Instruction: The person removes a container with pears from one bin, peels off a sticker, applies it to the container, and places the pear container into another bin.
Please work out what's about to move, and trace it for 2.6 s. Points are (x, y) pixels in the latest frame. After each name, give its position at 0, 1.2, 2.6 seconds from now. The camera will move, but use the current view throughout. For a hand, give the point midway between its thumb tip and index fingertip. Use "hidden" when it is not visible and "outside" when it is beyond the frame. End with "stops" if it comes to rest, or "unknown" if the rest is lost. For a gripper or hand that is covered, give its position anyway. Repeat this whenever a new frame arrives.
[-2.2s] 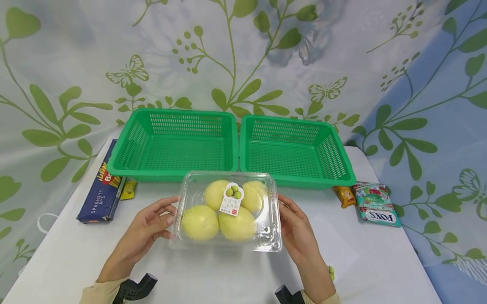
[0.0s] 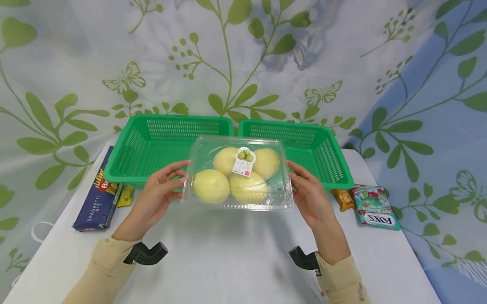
clear plastic container of pears: (238, 172) (276, 150) (282, 160)
left hand: (191, 170) (238, 145) (264, 154)
right hand: (292, 166) (321, 146) (315, 156)

